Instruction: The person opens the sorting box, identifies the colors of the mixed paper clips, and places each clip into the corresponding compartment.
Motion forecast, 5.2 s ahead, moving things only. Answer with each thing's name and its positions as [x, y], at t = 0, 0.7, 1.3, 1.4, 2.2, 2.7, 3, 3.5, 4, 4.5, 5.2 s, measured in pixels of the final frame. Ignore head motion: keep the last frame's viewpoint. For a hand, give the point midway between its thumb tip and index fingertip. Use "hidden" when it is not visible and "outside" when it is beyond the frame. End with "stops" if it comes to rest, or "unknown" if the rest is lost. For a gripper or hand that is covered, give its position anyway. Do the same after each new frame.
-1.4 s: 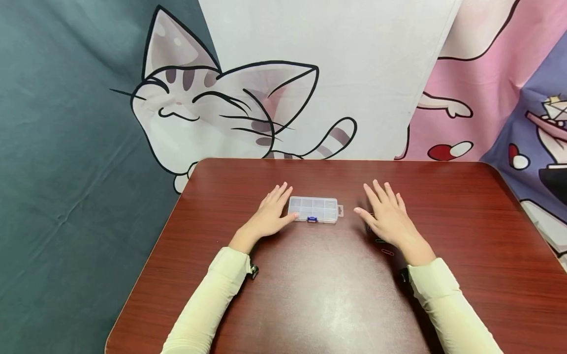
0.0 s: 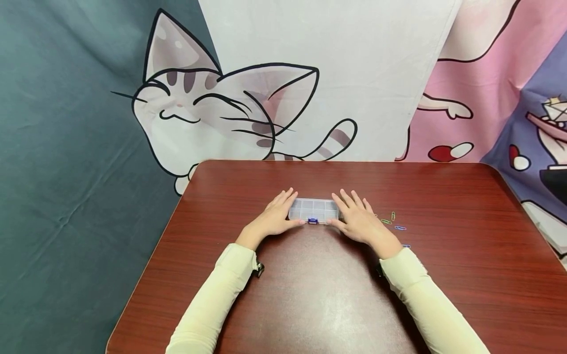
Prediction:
right hand: [331, 207] [328, 210] [328, 207] [329, 207] [321, 206] [317, 211] [316, 211] [316, 211] [317, 211] [315, 217] [316, 209]

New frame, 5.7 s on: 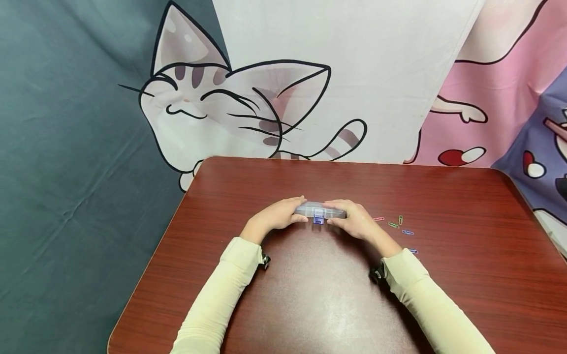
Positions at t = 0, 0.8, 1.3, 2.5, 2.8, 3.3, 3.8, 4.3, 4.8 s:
left hand: [307, 209] [307, 209] [306, 213] [307, 216] [307, 215] [304, 215] [304, 216] [301, 210] [299, 217]
right hand: [325, 213] [326, 217] [326, 222] [328, 216] [329, 213] [329, 207] [330, 202] stops

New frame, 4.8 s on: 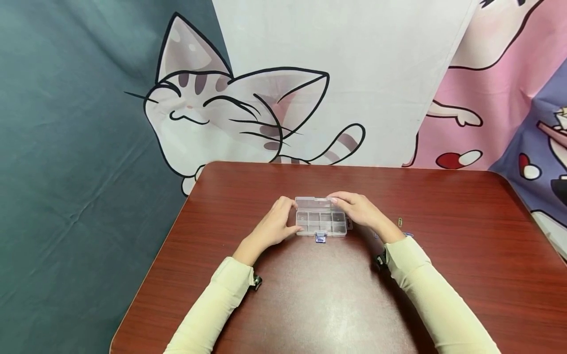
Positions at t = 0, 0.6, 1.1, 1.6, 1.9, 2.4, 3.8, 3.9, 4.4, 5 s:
right hand: [329, 200] [329, 197] [329, 193] [338, 186] [341, 186] [343, 193] [340, 204] [340, 203] [341, 206] [354, 213]

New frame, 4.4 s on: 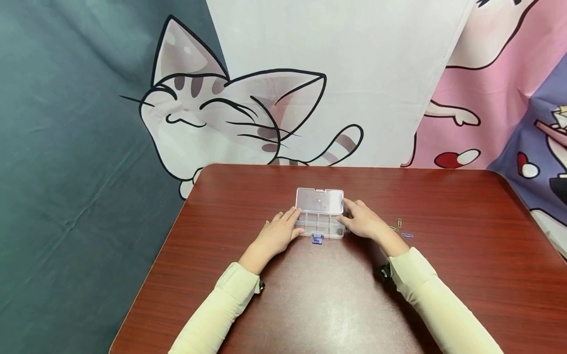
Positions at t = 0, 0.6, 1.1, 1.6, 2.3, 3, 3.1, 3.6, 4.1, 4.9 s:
right hand: [340, 207] [353, 214] [373, 221] [386, 226] [390, 229] [396, 231] [398, 232] [405, 233] [414, 234] [423, 246]

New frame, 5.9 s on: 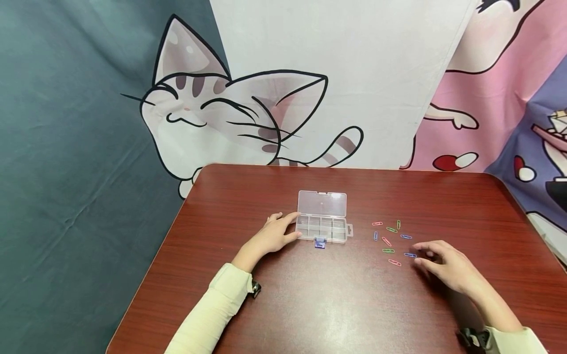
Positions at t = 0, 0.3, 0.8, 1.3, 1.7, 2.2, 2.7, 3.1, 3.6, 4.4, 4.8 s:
blue paper clip: [410, 255] [410, 255] [410, 255] [410, 257] [411, 258] [411, 254] [409, 248] [401, 246] [383, 241] [360, 236] [352, 233]
right hand: [416, 256] [414, 259] [413, 260] [415, 261] [417, 263] [418, 259] [413, 252] [405, 249] [388, 246] [366, 239] [356, 234]

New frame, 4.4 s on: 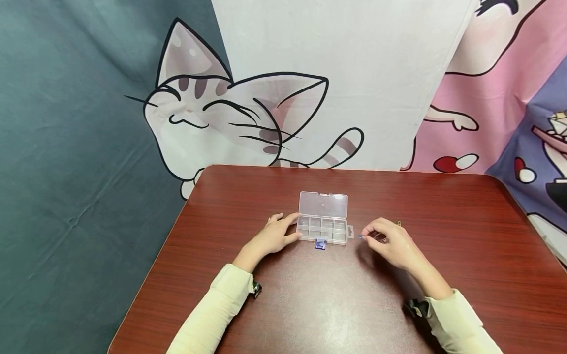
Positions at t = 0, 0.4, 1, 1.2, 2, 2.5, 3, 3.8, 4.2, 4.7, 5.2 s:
blue paper clip: [361, 237] [353, 233] [346, 233] [343, 233] [339, 232] [338, 233] stops
right hand: [366, 239] [356, 235] [347, 233] [345, 233] [341, 235] [340, 235] [340, 235] [342, 236] [343, 233] [356, 229] [373, 227]

